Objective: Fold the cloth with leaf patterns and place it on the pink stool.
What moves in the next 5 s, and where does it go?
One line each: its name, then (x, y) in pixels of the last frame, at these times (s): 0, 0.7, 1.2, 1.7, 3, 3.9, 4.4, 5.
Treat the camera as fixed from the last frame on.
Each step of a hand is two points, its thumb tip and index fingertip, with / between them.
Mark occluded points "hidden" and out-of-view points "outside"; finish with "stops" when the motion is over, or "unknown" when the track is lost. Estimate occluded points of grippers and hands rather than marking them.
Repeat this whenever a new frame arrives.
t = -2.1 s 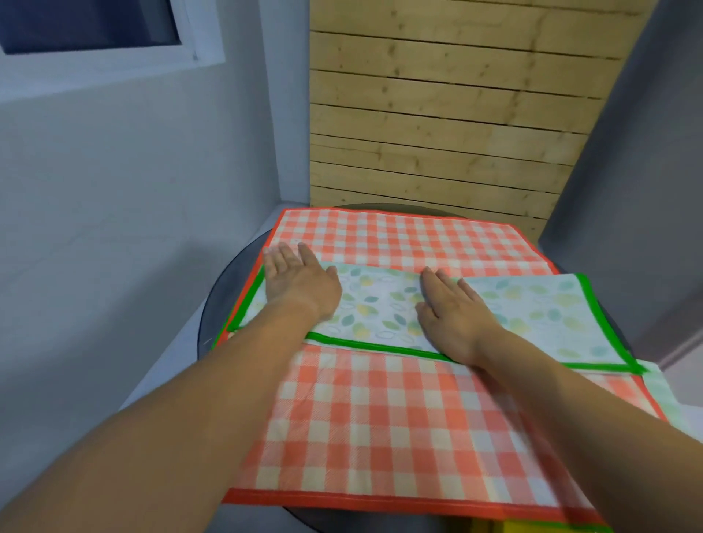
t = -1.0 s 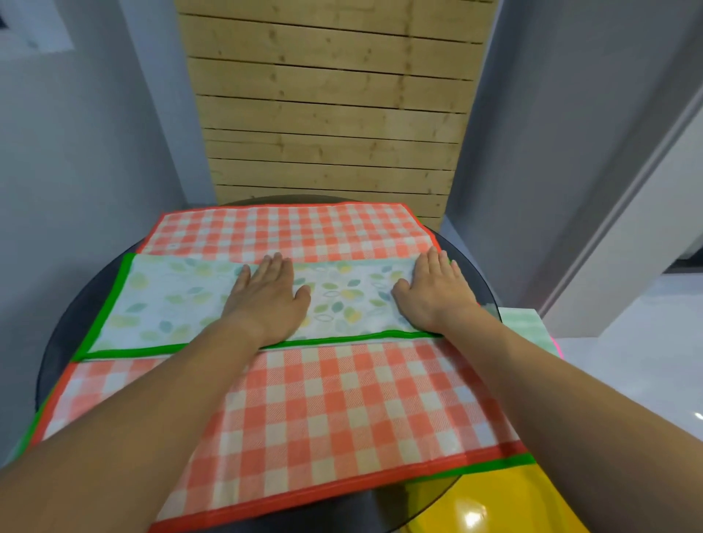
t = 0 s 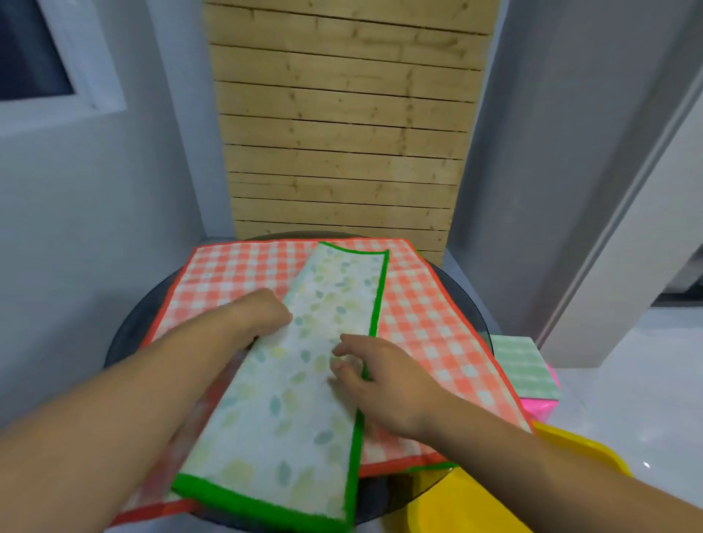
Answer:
leaf-patterned cloth with green trim: (311, 346) (320, 360) (319, 363) (309, 344) (323, 332) stops
left hand: (289, 314)/(277, 316) (315, 478)/(330, 407) (311, 490)/(328, 416) (239, 355)/(288, 380) (289, 371)/(281, 356) (324, 385)/(293, 351) (305, 394)/(288, 351) (298, 397)/(294, 365)
right hand: (335, 358)/(332, 353) (341, 517)/(347, 495) outside/(354, 509) (358, 420)/(355, 416) (376, 352)/(372, 355) (322, 379)/(358, 353) (346, 381)/(364, 354) (367, 386)/(367, 359)

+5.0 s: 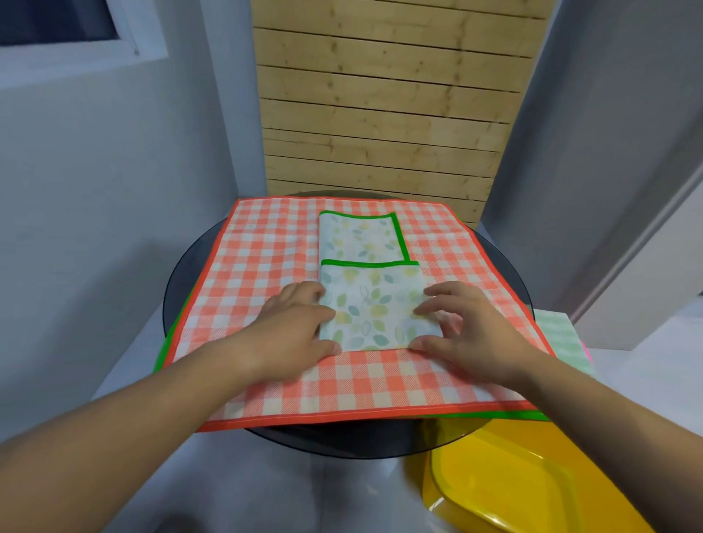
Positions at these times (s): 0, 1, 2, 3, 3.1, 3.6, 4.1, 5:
leaf-patterned cloth with green trim: (369, 282) (363, 274) (369, 269) (365, 275) (366, 276) (367, 280) (370, 279) (452, 284)
left hand: (343, 343)/(337, 315) (344, 357)/(342, 315) (333, 283)/(319, 287) (363, 301)/(330, 290) (360, 303)/(335, 282) (336, 312)/(331, 276) (325, 273)/(305, 256) (396, 283)/(390, 253)
right hand: (410, 339)/(410, 314) (429, 298)/(414, 295) (407, 286)/(423, 251) (374, 300)/(402, 281) (376, 301)/(402, 281) (417, 298)/(408, 284) (441, 267)/(430, 264) (497, 293)/(491, 267)

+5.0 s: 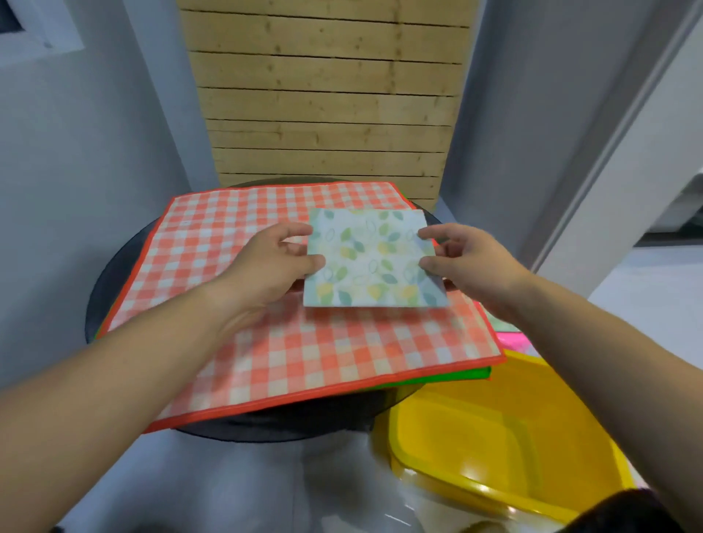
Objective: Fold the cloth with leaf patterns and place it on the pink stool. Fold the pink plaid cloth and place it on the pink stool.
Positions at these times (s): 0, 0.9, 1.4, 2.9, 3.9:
leaf-patterned cloth with green trim: (371, 258) (562, 345) (502, 292) hidden (478, 315)
pink plaid cloth with red trim: (294, 313) (294, 313) (294, 313) (294, 313) (280, 277)
left hand: (321, 263)/(315, 234) (528, 353)/(523, 327) (476, 301)/(467, 290) (371, 305)/(367, 287) (265, 399)/(266, 376)
right hand: (423, 263)/(417, 239) (603, 353)/(593, 339) (538, 295)/(529, 288) (422, 282)/(413, 281) (304, 379)/(309, 379)

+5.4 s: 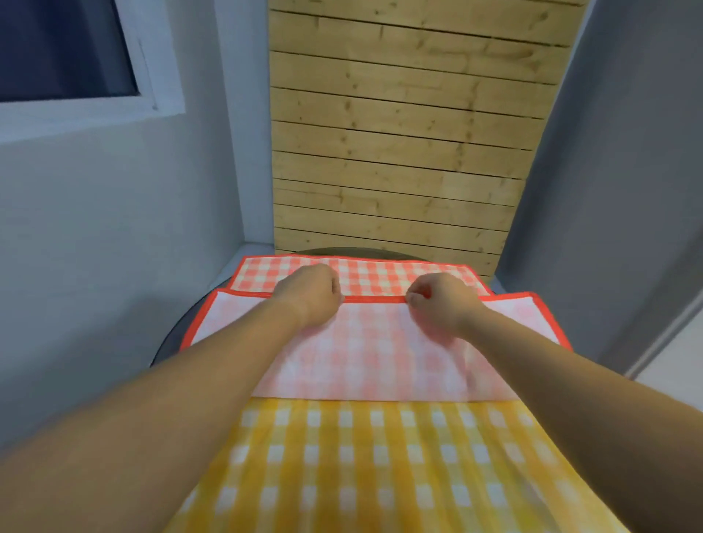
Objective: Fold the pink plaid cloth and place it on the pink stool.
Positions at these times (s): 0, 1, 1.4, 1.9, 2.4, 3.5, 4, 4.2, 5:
pink plaid cloth with red trim: (371, 327) (380, 348) (378, 354) (377, 352) (384, 342) (370, 344) (370, 346) (375, 357) (387, 370)
left hand: (334, 292)/(332, 304) (332, 299)/(335, 303) (333, 298)/(336, 302) (333, 299)/(336, 303) (343, 291)/(334, 287) (361, 411)/(374, 377) (362, 412)/(373, 379) (368, 428)/(380, 390) (363, 460)/(381, 412)
right hand: (414, 294)/(408, 305) (389, 263)/(392, 269) (377, 261)/(384, 254) (377, 257)/(382, 252) (384, 238)/(389, 244) (411, 413)/(411, 413) (420, 410)/(414, 407) (429, 427)/(421, 427) (435, 468)/(428, 473)

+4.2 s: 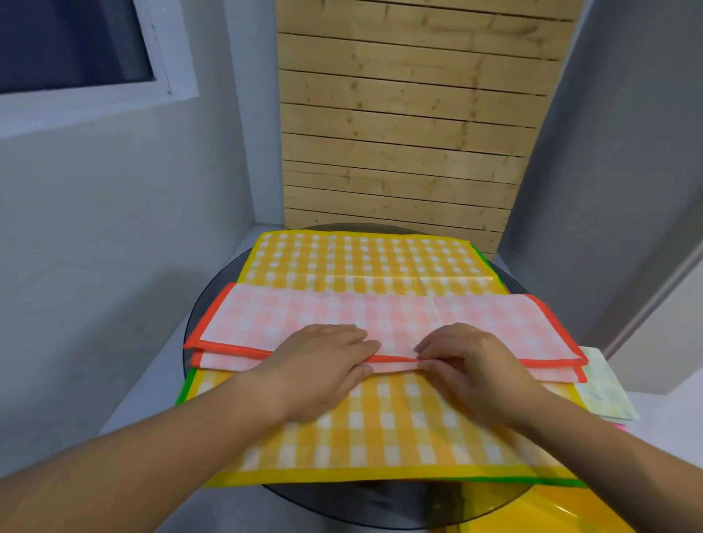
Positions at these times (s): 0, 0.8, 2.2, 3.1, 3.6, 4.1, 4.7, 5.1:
pink plaid cloth with red trim: (381, 327) (391, 344) (372, 352) (380, 345) (390, 346) (362, 343) (377, 351) (377, 344)
left hand: (373, 359)/(383, 334) (369, 385)/(384, 353) (326, 321)/(298, 291) (363, 321)/(372, 289) (390, 327)/(373, 296) (454, 343)/(438, 307) (398, 317)/(390, 313) (381, 284)/(373, 291)
right hand: (423, 361)/(417, 362) (428, 393)/(422, 396) (384, 330)/(382, 301) (388, 329)/(385, 300) (479, 332)/(490, 305) (482, 330)/(501, 305) (483, 320)/(493, 330) (443, 333)/(437, 330)

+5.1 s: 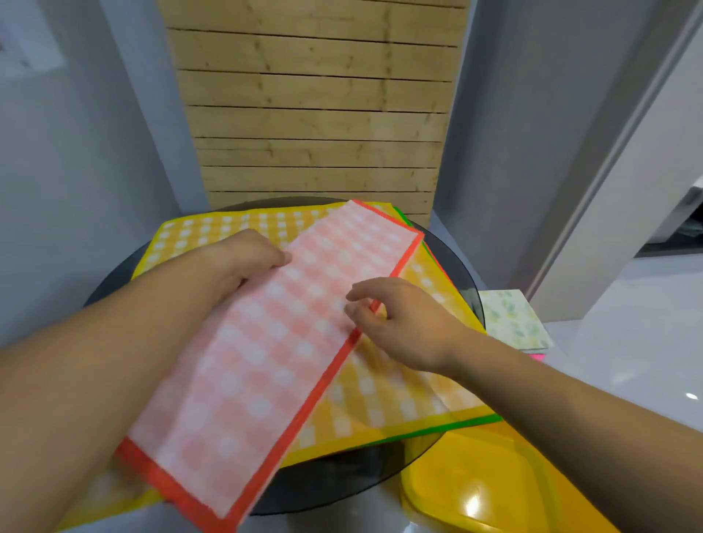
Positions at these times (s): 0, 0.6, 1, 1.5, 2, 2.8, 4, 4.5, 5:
pink plaid cloth with red trim: (291, 324) (301, 316) (291, 320) (291, 326) (282, 318) (298, 276) (292, 299) stops
left hand: (293, 260)/(286, 268) (271, 290)/(255, 265) (298, 424)/(308, 358) (299, 461)/(315, 382) (265, 502)/(291, 369) (248, 282)/(255, 298) (296, 362)/(265, 339) (300, 358)/(255, 334) (260, 370)/(249, 344)
right hand: (350, 302)/(349, 299) (326, 361)/(323, 330) (324, 445)/(318, 411) (337, 482)/(340, 451) (332, 418)/(335, 423) (391, 228)/(323, 263) (315, 345)/(335, 326) (304, 354)/(334, 328) (353, 350)/(352, 329)

